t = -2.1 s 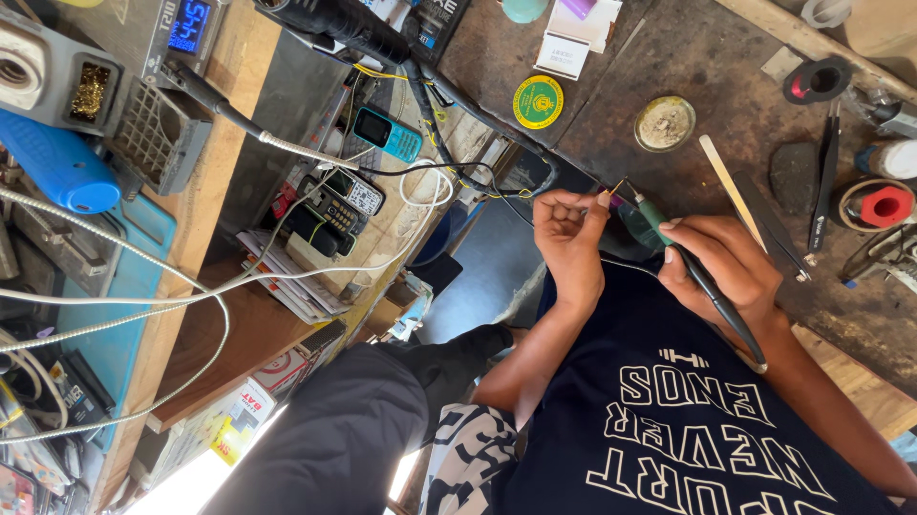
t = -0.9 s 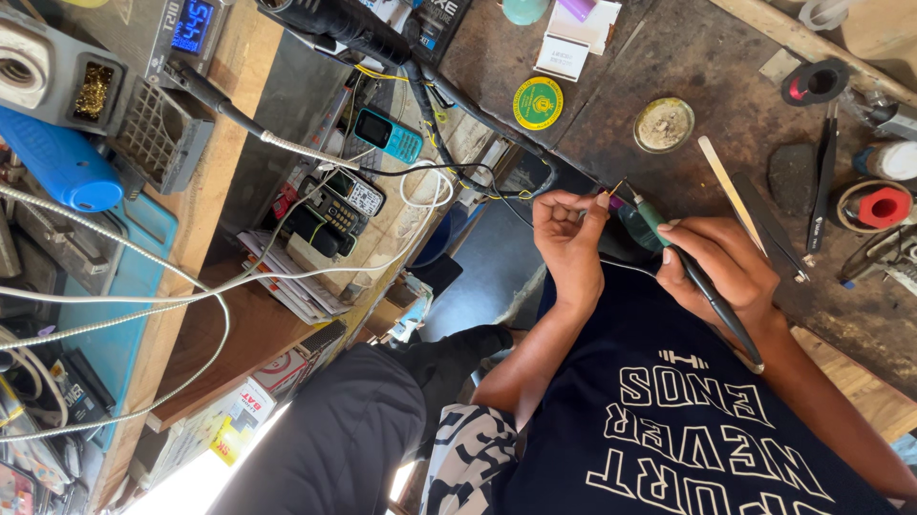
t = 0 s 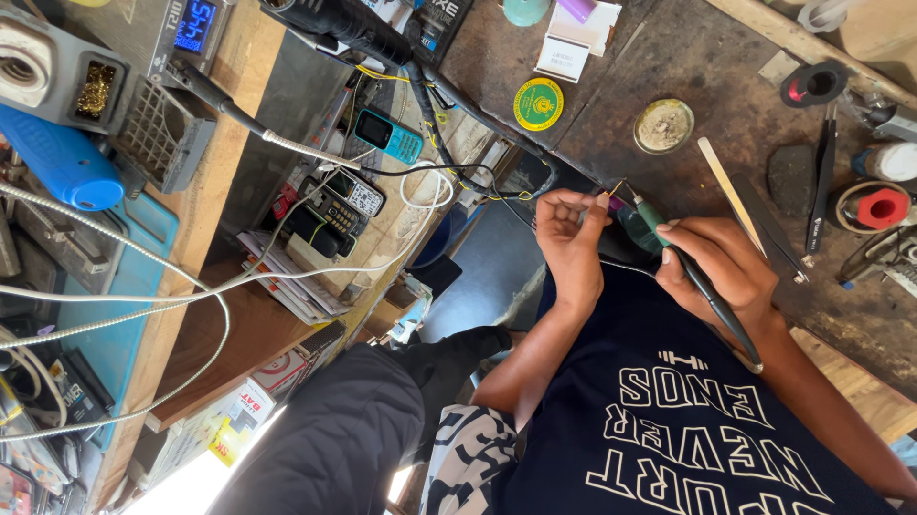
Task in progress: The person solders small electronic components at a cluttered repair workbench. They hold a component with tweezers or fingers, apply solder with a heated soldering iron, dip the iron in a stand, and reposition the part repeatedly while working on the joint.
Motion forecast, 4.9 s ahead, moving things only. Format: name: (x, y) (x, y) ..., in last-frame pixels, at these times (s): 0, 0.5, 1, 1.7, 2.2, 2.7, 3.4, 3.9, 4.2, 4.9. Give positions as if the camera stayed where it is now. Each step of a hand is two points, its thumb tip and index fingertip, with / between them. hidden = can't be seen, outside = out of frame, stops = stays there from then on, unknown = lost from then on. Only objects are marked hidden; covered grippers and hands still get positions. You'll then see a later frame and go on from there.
green-handled soldering iron: (675, 248) (674, 247) (672, 248) (674, 247) (680, 244) (704, 245) (762, 328) (727, 333) stops
small thin gold component: (613, 190) (612, 188) (612, 188) (614, 187) (614, 187) (605, 192) (637, 254) (640, 259) stops
left hand: (600, 201)/(581, 198) (602, 195)/(582, 189) (601, 195)/(583, 190) (601, 195)/(583, 192) (600, 194)/(582, 190) (588, 202)/(569, 195) (620, 262)/(588, 248) (622, 267)/(590, 254) stops
right hand: (659, 247)/(664, 228) (657, 246)/(662, 226) (656, 248)/(660, 227) (658, 245)/(663, 226) (665, 244)/(670, 225) (699, 241)/(699, 223) (752, 347)/(769, 316) (715, 343)/(730, 322) (712, 346)/(724, 326) (711, 345)/(721, 330)

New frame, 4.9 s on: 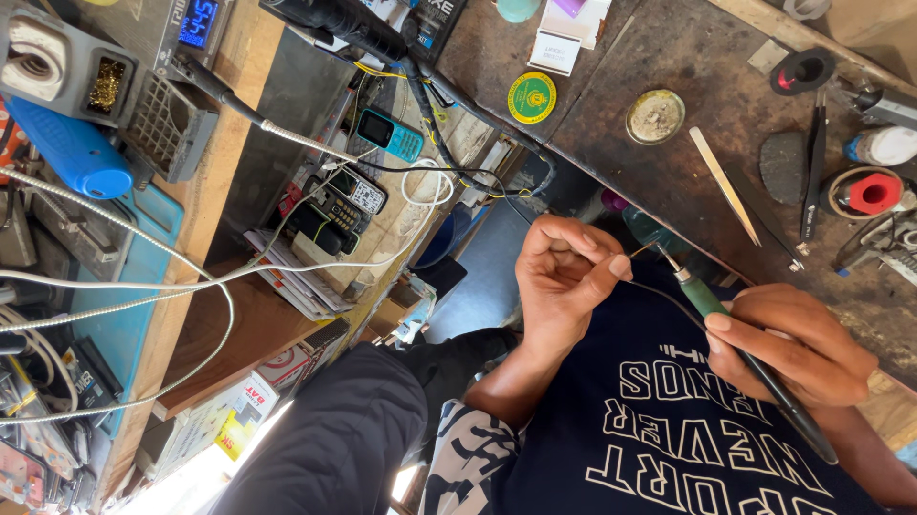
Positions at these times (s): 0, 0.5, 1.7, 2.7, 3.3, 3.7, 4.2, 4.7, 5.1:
green-handled soldering iron: (721, 320) (721, 321) (853, 268) (844, 246) (107, 61) (113, 48) (71, 35) (62, 55) (50, 60)
small thin gold component: (638, 250) (638, 251) (641, 248) (596, 218) (445, 247) (418, 252) (413, 258) stops
left hand: (620, 261)/(588, 247) (620, 260)/(588, 245) (617, 250)/(591, 232) (574, 227)/(577, 216) (436, 259)/(436, 251) (414, 266)/(413, 258) (406, 270)/(405, 263) stops
right hand: (708, 335)/(718, 319) (710, 336)/(721, 318) (864, 292)/(838, 273) (866, 271)/(827, 239) (118, 85)/(83, 61) (123, 65)/(115, 47) (62, 41)/(84, 43) (47, 61)/(81, 57) (57, 72)/(69, 63)

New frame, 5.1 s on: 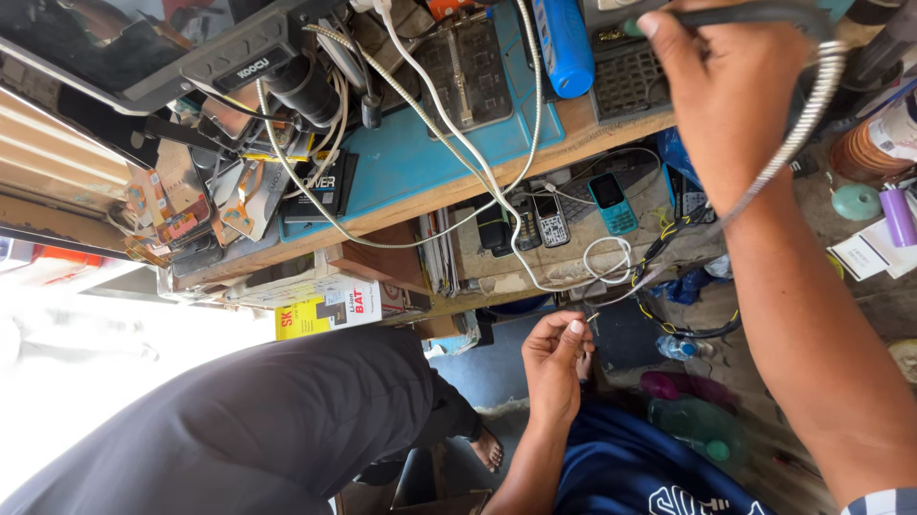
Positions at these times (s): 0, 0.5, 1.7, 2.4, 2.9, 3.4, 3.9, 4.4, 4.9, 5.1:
green-handled soldering iron: (662, 21) (671, 25) (656, 57) outside outside outside outside outside outside outside
small thin gold component: (592, 316) (593, 318) (592, 316) (639, 322) (721, 338) (751, 331) (808, 347) (916, 449) outside outside
left hand: (578, 322)/(581, 317) (577, 328)/(580, 320) (579, 321)/(581, 313) (622, 325)/(624, 317) (702, 336)/(705, 330) (731, 322)/(734, 321) (794, 348)/(796, 335) (892, 445)/(900, 435) outside outside
right hand: (658, 30)/(662, 31) (673, 26)/(689, 39) (651, 64)/(639, 44) outside outside outside outside outside outside outside

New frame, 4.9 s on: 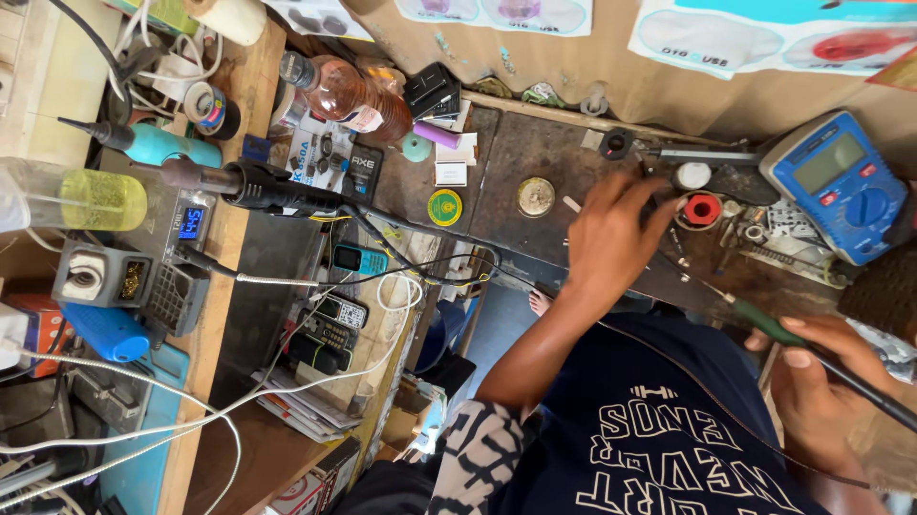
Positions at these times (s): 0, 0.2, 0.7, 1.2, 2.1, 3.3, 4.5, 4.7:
green-handled soldering iron: (794, 342) (813, 352) (789, 342) (717, 305) (709, 305) (683, 308) (711, 269) (703, 331)
small bottle with orange label: (688, 179) (683, 182) (646, 208) (659, 318) (652, 317) (623, 306) (592, 285) (576, 274)
white bottle cap: (693, 175) (692, 175) (662, 193) (634, 316) (628, 317) (581, 304) (491, 215) (491, 215)
left hand: (677, 206)/(658, 187) (707, 188)/(671, 167) (669, 209)/(655, 183) (640, 339)/(639, 295) (642, 328)/(623, 294) (613, 313)/(604, 289) (602, 298)/(588, 262) (582, 286)/(571, 252)
right hand: (787, 345)/(790, 331) (807, 357)/(811, 350) (789, 355)/(785, 331) (663, 338)/(675, 304) (659, 330)/(666, 301) (630, 328)/(640, 307) (672, 301)/(679, 272) (702, 373)/(690, 302)

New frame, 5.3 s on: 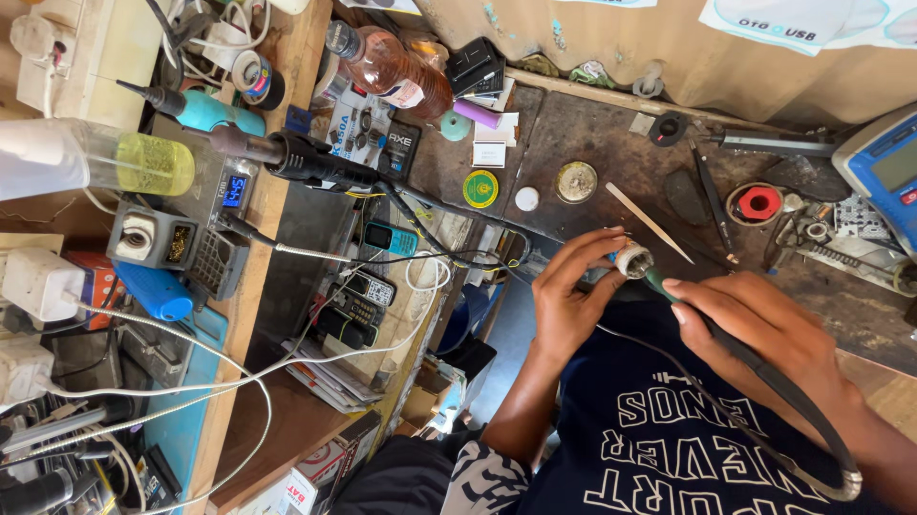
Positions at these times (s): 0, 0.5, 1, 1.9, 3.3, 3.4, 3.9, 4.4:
green-handled soldering iron: (682, 302) (676, 298) (736, 303) (839, 295) (777, 277) (763, 273) (773, 328) (732, 363)
small thin gold component: (617, 228) (617, 228) (617, 228) (617, 228) (634, 246) (650, 264) (627, 272) (626, 287)
small bottle with orange label: (628, 259) (631, 258) (607, 248) (536, 149) (543, 140) stops
left hand: (627, 270)/(621, 237) (630, 273)/(624, 239) (609, 259)/(597, 224) (542, 163)/(517, 138) (622, 257)/(618, 248) (632, 275)/(627, 268) (607, 285)/(606, 271) (604, 291)/(601, 282)
right hand: (674, 316)/(674, 283) (671, 314)/(671, 281) (739, 307)/(733, 281) (868, 298)/(827, 294) (783, 302)/(762, 277) (757, 297)/(740, 281) (759, 331)/(771, 296) (738, 377)/(738, 351)

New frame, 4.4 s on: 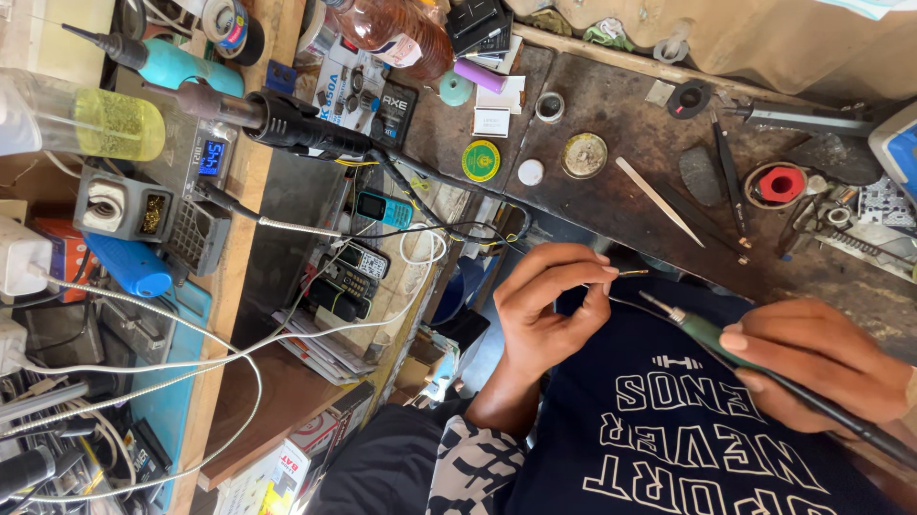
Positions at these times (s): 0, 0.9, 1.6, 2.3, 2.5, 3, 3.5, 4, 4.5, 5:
green-handled soldering iron: (734, 352) (757, 348) (752, 344) (754, 343) (754, 343) (757, 343) (761, 345) (761, 346) (761, 345) (771, 344)
right hand: (738, 365)/(742, 341) (753, 373)/(771, 355) (744, 363)/(758, 347) (751, 366)/(760, 343) (750, 367)/(758, 342) (748, 365)/(761, 343) (779, 358)/(764, 349) (757, 360)/(757, 353) (778, 356)/(757, 355) (761, 359)/(768, 361)

